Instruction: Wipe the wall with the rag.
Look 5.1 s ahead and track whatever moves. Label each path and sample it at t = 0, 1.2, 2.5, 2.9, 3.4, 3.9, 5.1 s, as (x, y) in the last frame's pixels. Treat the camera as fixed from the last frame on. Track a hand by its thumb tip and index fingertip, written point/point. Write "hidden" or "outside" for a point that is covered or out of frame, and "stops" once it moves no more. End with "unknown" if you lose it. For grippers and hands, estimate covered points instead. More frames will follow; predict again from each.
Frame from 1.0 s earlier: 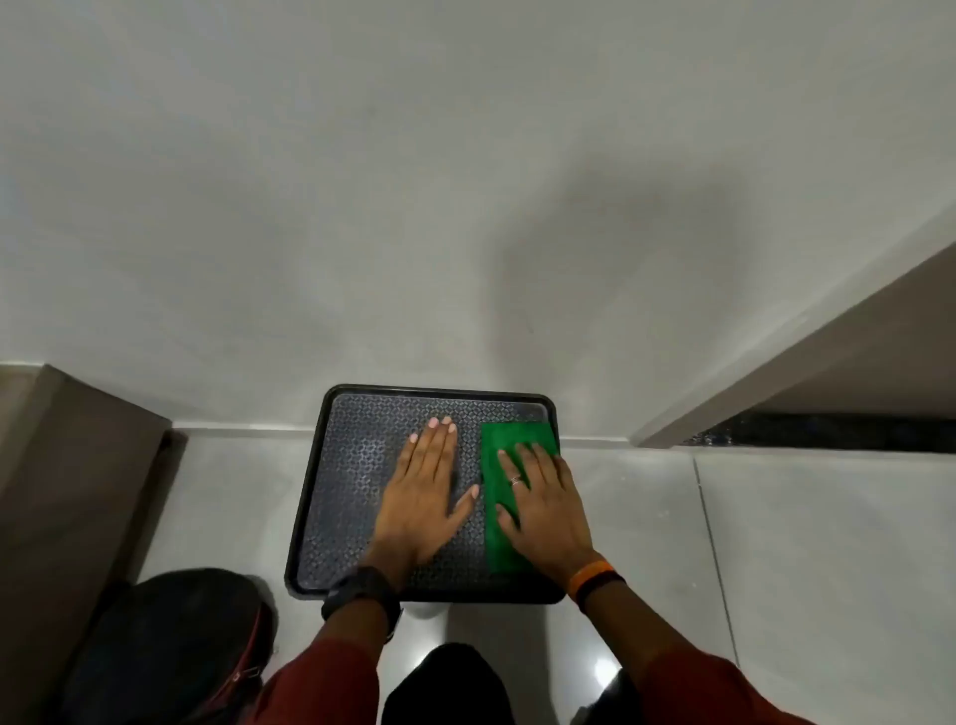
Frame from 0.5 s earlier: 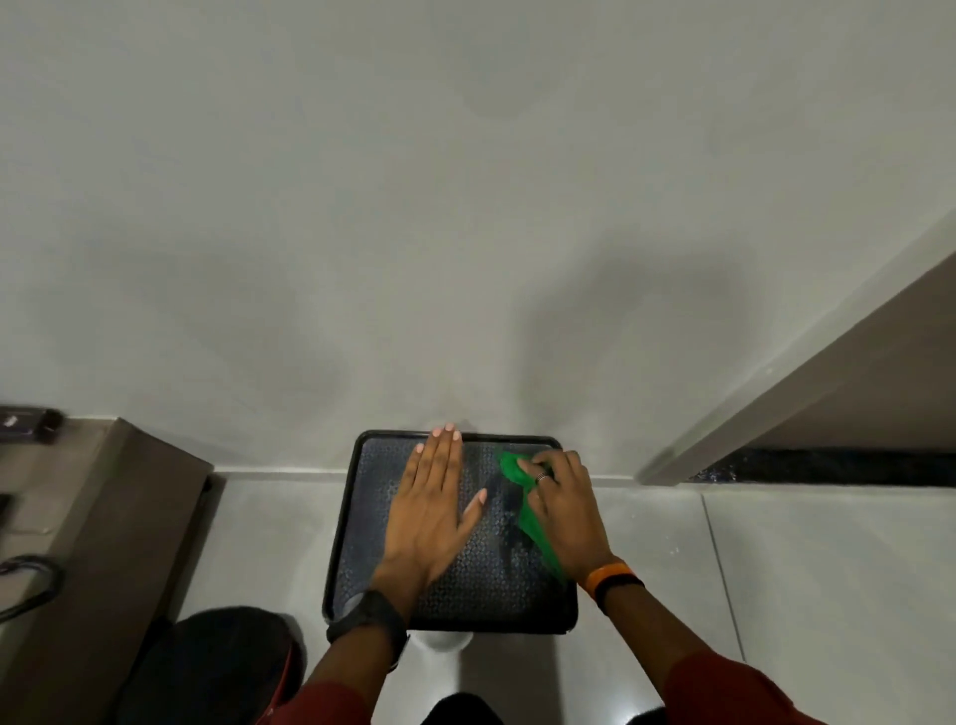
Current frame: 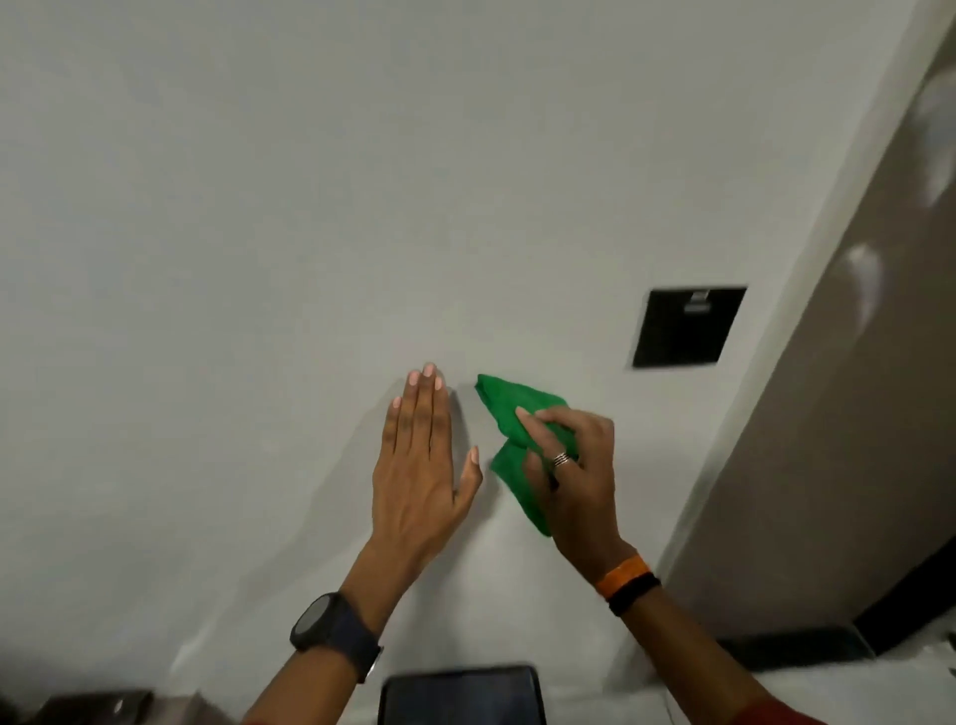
green rag: (527, 445) outside outside (941, 175) (900, 224) outside outside
left hand: (471, 442)/(433, 378) outside (882, 21)/outside (819, 146)/(841, 42) (812, 192)/(833, 96) (829, 135)/(856, 27) outside
right hand: (532, 443)/(525, 408) outside outside (877, 179)/outside (830, 227)/(943, 131) (912, 75)/outside outside

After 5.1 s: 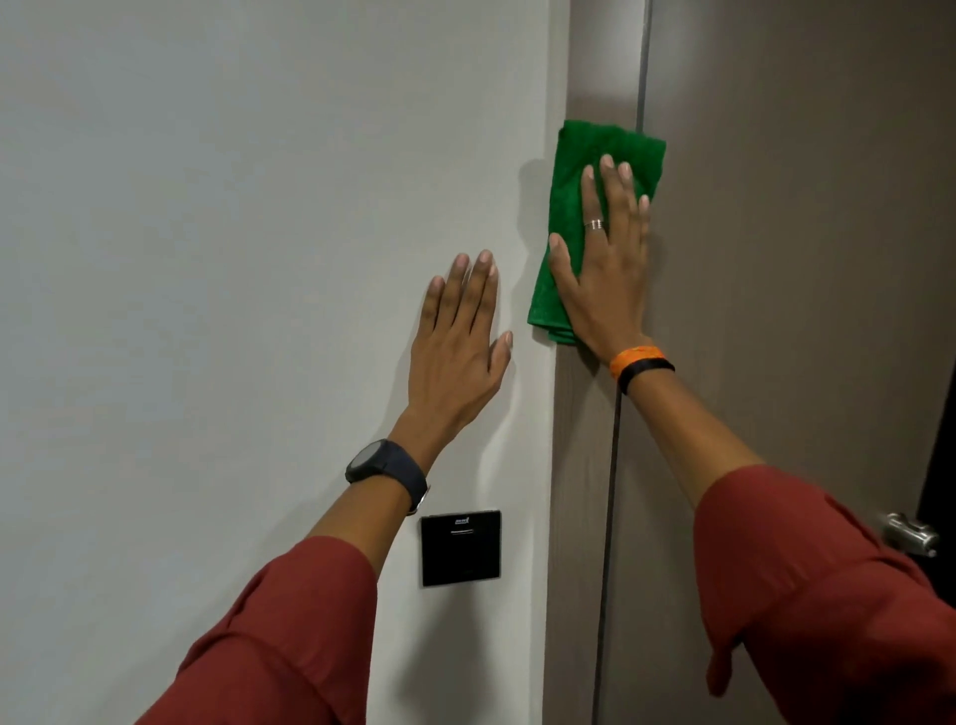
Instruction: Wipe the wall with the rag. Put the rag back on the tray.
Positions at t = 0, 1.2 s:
green rag: (595, 232) outside
left hand: (502, 330)/(483, 265) outside
right hand: (563, 233)/(600, 173) outside

